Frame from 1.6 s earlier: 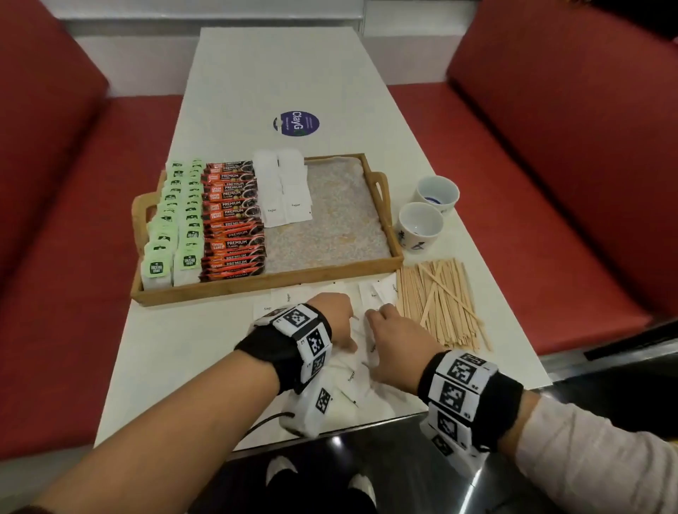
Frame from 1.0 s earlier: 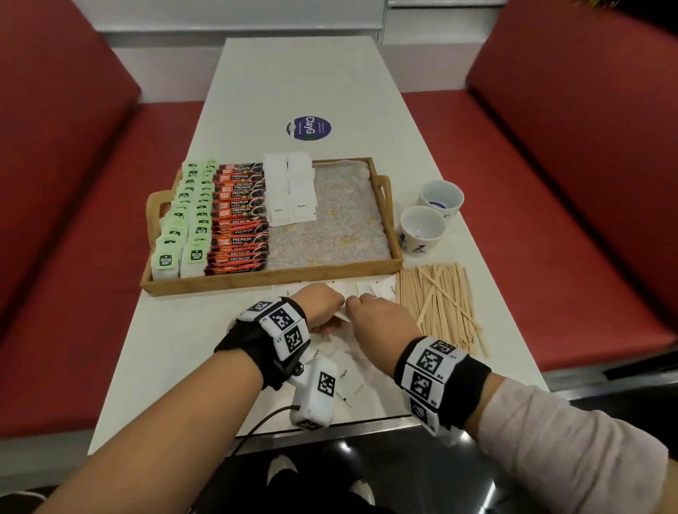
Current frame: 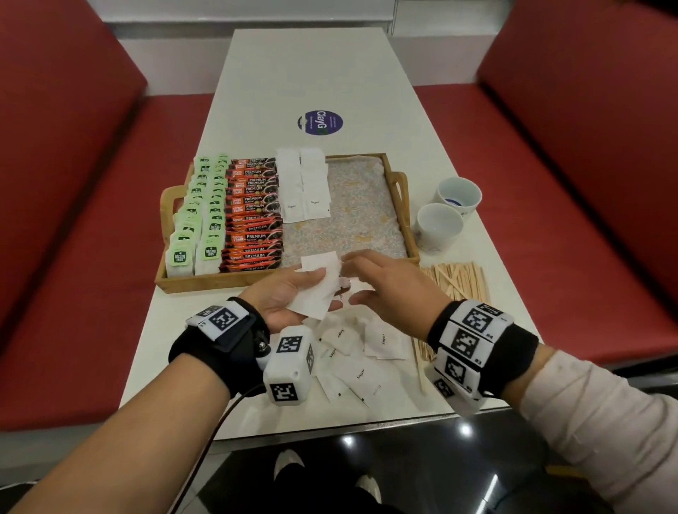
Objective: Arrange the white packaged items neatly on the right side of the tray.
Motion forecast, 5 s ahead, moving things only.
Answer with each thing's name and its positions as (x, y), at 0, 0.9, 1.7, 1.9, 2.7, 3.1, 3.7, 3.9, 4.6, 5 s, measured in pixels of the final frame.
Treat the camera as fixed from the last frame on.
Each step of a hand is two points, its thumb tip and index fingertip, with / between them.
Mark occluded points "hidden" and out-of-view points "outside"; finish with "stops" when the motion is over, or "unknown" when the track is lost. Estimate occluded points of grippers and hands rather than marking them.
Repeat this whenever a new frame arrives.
bunch of white sugar packets: (317, 284) (302, 292) (308, 276) (307, 267) (263, 235) (247, 208) (242, 184) (243, 183) (254, 187) (268, 188)
white sugar packet: hidden hidden hidden hidden (282, 231) (293, 190) (293, 211) (292, 212) (283, 201) (283, 201)
left hand: (326, 272)/(340, 270) (310, 284)/(316, 272) (316, 261)/(327, 248) (307, 252)/(336, 240) (271, 219)/(288, 209) (248, 194)/(257, 186) (240, 168)/(246, 162) (241, 165)/(248, 161) (261, 175)/(267, 166) (274, 176)/(281, 169)
right hand: (350, 298)/(343, 276) (369, 336)/(358, 301) (334, 262)/(348, 237) (317, 259)/(338, 235) (279, 236)/(289, 215) (302, 178)/(309, 179) (297, 215)/(303, 202) (294, 214)/(304, 201) (268, 172)/(285, 168) (272, 192)/(286, 177)

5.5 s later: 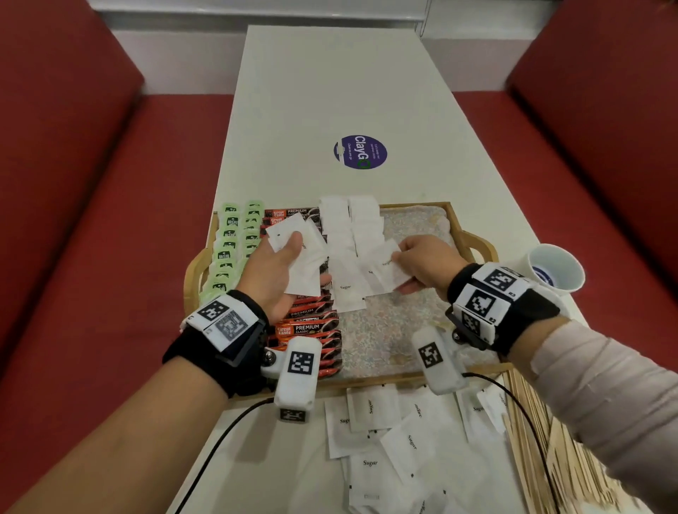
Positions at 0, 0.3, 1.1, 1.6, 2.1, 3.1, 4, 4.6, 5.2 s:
bunch of white sugar packets: (301, 252) (300, 254) (312, 261) (316, 259) (300, 257) (298, 256) (328, 274) (333, 277) (329, 271)
white sugar packet: (386, 267) (379, 276) (380, 291) stops
white sugar packet: hidden hidden hidden hidden (359, 240) (348, 297) stops
white sugar packet: hidden hidden hidden hidden hidden hidden (325, 249) (337, 244) (368, 242)
left hand: (299, 233)/(306, 221) (299, 235)/(306, 223) (315, 242)/(320, 229) (325, 243)/(333, 230) (285, 232)/(299, 227) (283, 233)/(297, 232) (328, 246)/(337, 237) (343, 257)/(341, 237) (338, 253)/(334, 235)
right hand: (393, 256)/(391, 262) (386, 272)/(393, 276) (354, 247)/(366, 241) (324, 260)/(345, 252) (372, 228)/(374, 228) (348, 278)/(348, 278) (329, 251)/(347, 242) (348, 250)/(359, 251) (378, 248)/(385, 247)

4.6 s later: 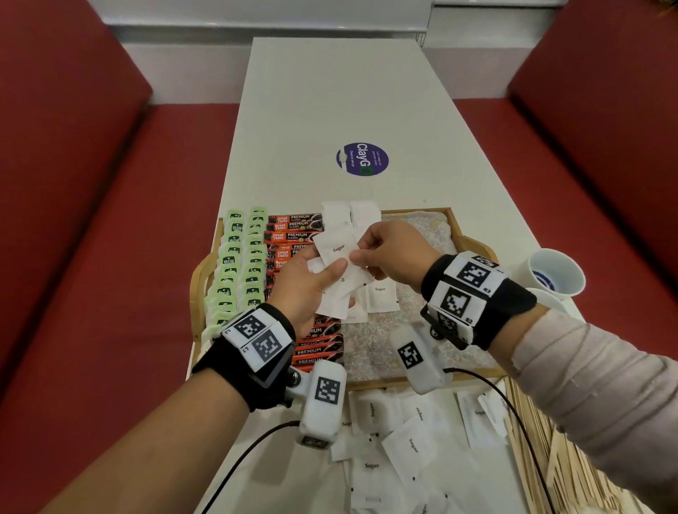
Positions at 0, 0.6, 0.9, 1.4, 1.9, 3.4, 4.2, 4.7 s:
bunch of white sugar packets: (335, 281) (331, 276) (316, 263) (316, 266) (328, 273) (307, 268) (330, 258) (340, 269)
white sugar packet: (339, 249) (369, 247) (388, 291) (382, 299) stops
left hand: (345, 262)/(343, 242) (340, 258)/(336, 240) (319, 244)/(312, 225) (319, 247)/(314, 232) (330, 273)/(330, 249) (311, 254)/(304, 236) (334, 256)/(334, 234) (337, 262)/(356, 253)
right hand: (350, 255)/(361, 256) (379, 253)/(386, 252) (399, 302)/(407, 295) (387, 305)/(403, 302) (365, 250)/(367, 240) (368, 322)/(371, 326) (366, 257)/(371, 259) (362, 240)/(366, 246)

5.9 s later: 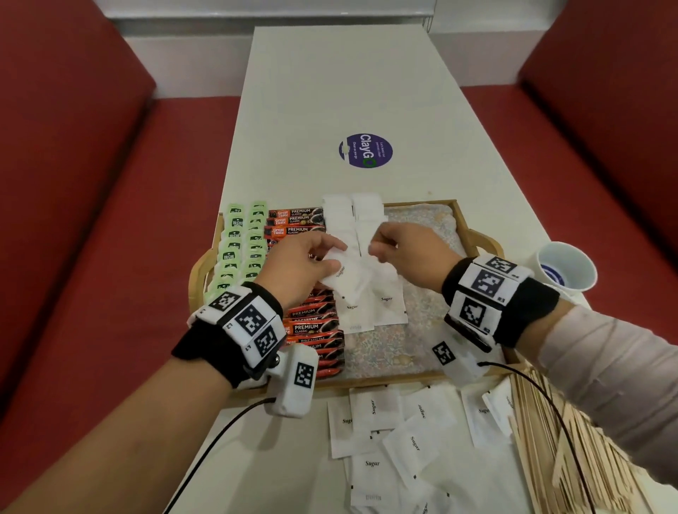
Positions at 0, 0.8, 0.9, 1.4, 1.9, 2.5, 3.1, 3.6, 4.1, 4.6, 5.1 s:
stack of white sugar packets: hidden hidden hidden (400, 470) (400, 470) (373, 454) (361, 428) (365, 387) (391, 321) (373, 325) (373, 325)
left hand: (337, 262)/(345, 246) (333, 270)/(337, 246) (332, 268)/(337, 244) (339, 276)/(344, 253) (365, 375)/(370, 350) (345, 451)/(355, 440) (357, 468)/(367, 462) (352, 459)/(349, 424) (346, 411)/(342, 395) (345, 360)/(400, 356) (369, 364)/(372, 329)
right hand: (368, 246)/(374, 253) (371, 317)/(373, 302) (368, 313)/(370, 298) (363, 309)/(378, 291) (405, 387)/(418, 376) outside/(373, 438) (390, 479)/(375, 437) (412, 454)/(371, 397) (409, 385)/(409, 331) (390, 401)/(390, 345) (387, 388)/(384, 349)

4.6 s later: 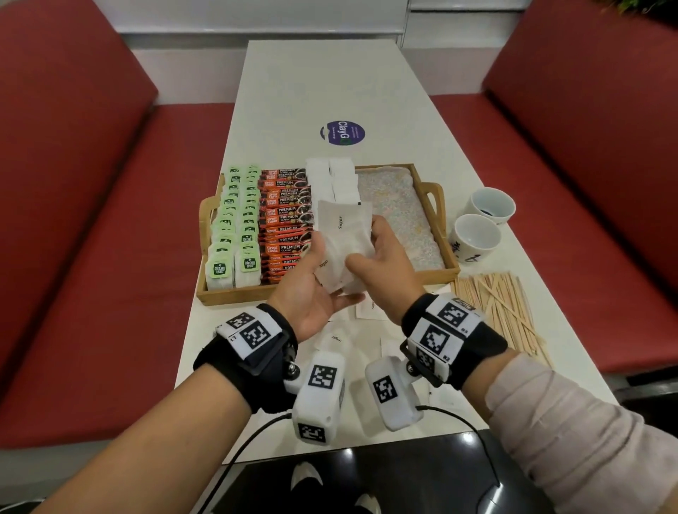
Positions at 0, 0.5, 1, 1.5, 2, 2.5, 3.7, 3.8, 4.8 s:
stack of white sugar packets: (343, 244) (344, 247) (331, 260) (323, 259) (310, 241) (291, 225) (298, 213) (303, 220) (275, 221)
white sugar packet: hidden hidden hidden hidden (336, 225) (356, 223) (347, 207) stops
left hand: (315, 232)/(355, 237) (334, 241)/(338, 227) (360, 233)/(367, 245) (327, 260)/(353, 253) (309, 235)/(331, 229) (289, 216)/(303, 209) (304, 196)/(312, 184) (310, 202)/(319, 190) (281, 195)/(282, 175)
right hand: (347, 261)/(347, 225) (346, 255)/(345, 233) (347, 232)/(330, 230) (335, 266)/(343, 231) (355, 222)/(363, 229) (377, 223)/(373, 216) (365, 208)/(366, 202) (349, 189)/(348, 184) (338, 237)/(340, 231)

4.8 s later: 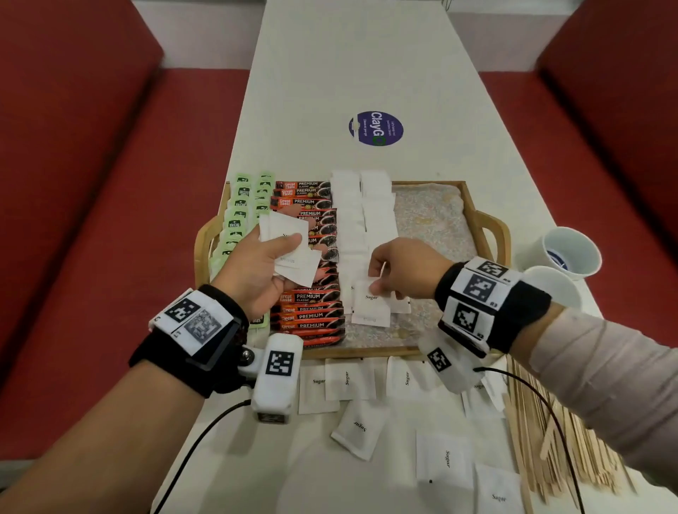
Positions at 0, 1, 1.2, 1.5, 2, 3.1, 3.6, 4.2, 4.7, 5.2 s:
stack of white sugar packets: (289, 248) (312, 251) (323, 257) (329, 258) (316, 251) (326, 246) (316, 241) (302, 240) (315, 243) (322, 238)
white sugar packet: hidden (321, 243) (340, 248) (364, 248) (400, 299) stops
white sugar packet: hidden hidden hidden hidden hidden (345, 256) (365, 264) (361, 309) stops
left hand: (299, 235)/(303, 206) (318, 253)/(327, 216) (338, 260)/(344, 216) (349, 254)/(350, 221) (325, 247)/(331, 216) (334, 247)/(337, 211) (333, 236)/(339, 215) (317, 233)/(323, 213) (323, 242)/(329, 211) (344, 243)/(342, 213)
right hand: (369, 288)/(372, 280) (368, 235)/(366, 240) (349, 228)/(352, 223) (370, 232)/(372, 231) (403, 283)/(405, 277) (374, 240)/(377, 235) (373, 268)/(362, 245) (366, 298)/(369, 282) (368, 285)/(376, 268) (361, 241)/(370, 245)

